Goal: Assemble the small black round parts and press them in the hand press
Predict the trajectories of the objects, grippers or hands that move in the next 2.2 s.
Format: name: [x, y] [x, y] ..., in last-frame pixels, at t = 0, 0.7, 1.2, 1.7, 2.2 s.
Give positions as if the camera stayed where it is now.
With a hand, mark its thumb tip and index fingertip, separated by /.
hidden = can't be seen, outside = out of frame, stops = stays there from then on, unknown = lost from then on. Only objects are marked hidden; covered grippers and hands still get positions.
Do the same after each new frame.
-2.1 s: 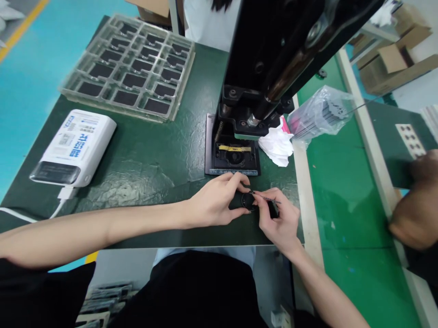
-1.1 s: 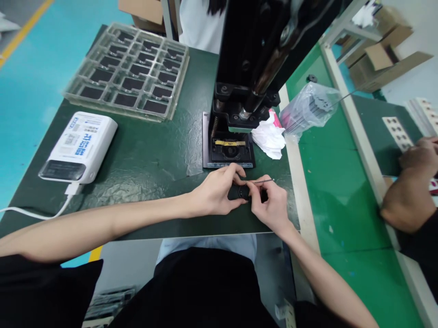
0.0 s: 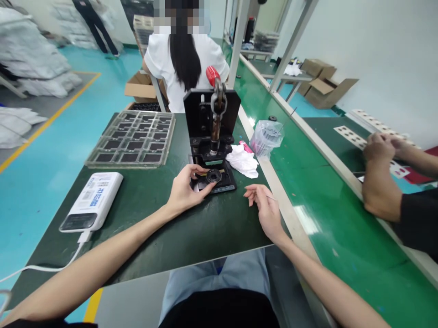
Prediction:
small black round part: [214, 176] [214, 185] stops
red-handled press lever: [213, 76] [213, 76] [241, 67] [232, 154] [219, 50]
left hand: [240, 183]/[230, 173] [242, 189]/[224, 174] [244, 190]/[222, 174] [243, 190]/[220, 176] [242, 189]/[219, 176]
right hand: [284, 187]/[272, 191] [309, 115]/[290, 93] [235, 81]/[251, 81] [243, 138]/[250, 140] [224, 64]/[253, 86]

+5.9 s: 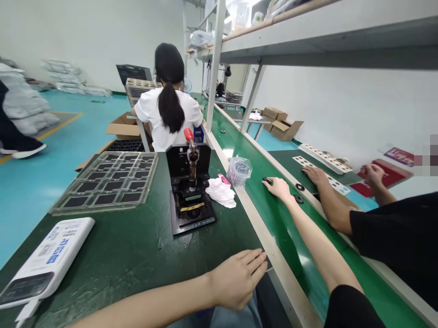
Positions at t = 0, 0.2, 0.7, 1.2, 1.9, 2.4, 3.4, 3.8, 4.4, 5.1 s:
small black round part: [269, 181] [272, 184] [244, 236] [224, 255] [226, 266] [218, 255] [221, 253] [219, 252] [219, 254] [224, 251]
thin applicator stick: hidden hidden hidden hidden [204, 220] [204, 216] [233, 233] [231, 234] [231, 240] [247, 218]
left hand: [282, 292]/[293, 264] [281, 295]/[293, 265] [267, 244]/[267, 225] [251, 257]/[249, 253] [247, 263]/[250, 253] [238, 252]/[242, 243] [244, 255]/[240, 236] stops
right hand: [288, 180]/[292, 178] [292, 179]/[295, 184] [271, 229]/[264, 229] [278, 224]/[268, 225] [226, 207]/[225, 213] [225, 206]/[224, 210] [244, 229]/[249, 236] [244, 230]/[247, 236] [245, 235]/[245, 240] [258, 216]/[255, 220]

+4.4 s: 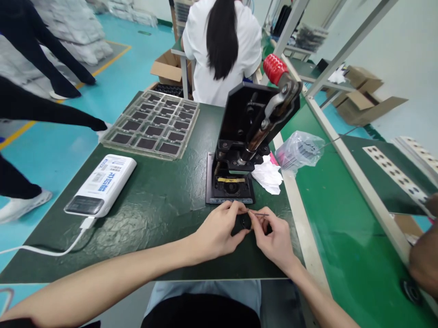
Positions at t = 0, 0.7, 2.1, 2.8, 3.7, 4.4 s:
small black round part: [244, 221] [249, 221] [248, 220] [247, 219] [229, 184] [229, 183]
thin applicator stick: [259, 214] [285, 200] [264, 210] [270, 204] [281, 197] [277, 195]
left hand: [271, 229]/[271, 215] [271, 231]/[269, 214] [269, 229]/[269, 215] [269, 228]/[271, 215] [257, 193]/[253, 177] [253, 188]/[253, 185]
right hand: [277, 216]/[275, 221] [300, 203]/[294, 205] [287, 210]/[287, 217] [290, 205]/[287, 214] [306, 197]/[294, 201] [303, 194]/[291, 199]

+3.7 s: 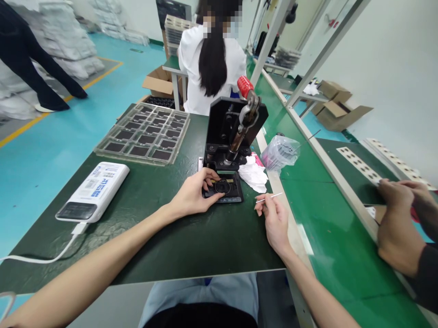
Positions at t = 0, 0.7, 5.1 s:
thin applicator stick: [270, 197] [266, 195] [283, 194]
left hand: [247, 193]/[243, 179] [243, 189]/[243, 186] [248, 200]/[228, 172]

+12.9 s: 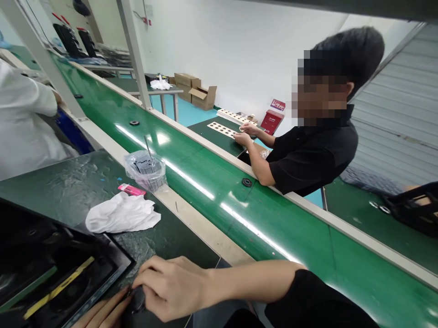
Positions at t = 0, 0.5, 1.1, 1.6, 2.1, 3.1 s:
small black round part: [138, 302] [127, 308] [116, 325] outside outside outside
thin applicator stick: hidden [176, 208] [176, 208] [172, 227] [181, 241] [65, 319]
right hand: [166, 297]/[157, 288] [153, 308]/[152, 291] [209, 247]/[198, 246] [204, 220]/[205, 211] [202, 223]/[206, 224] [117, 269]/[119, 275]

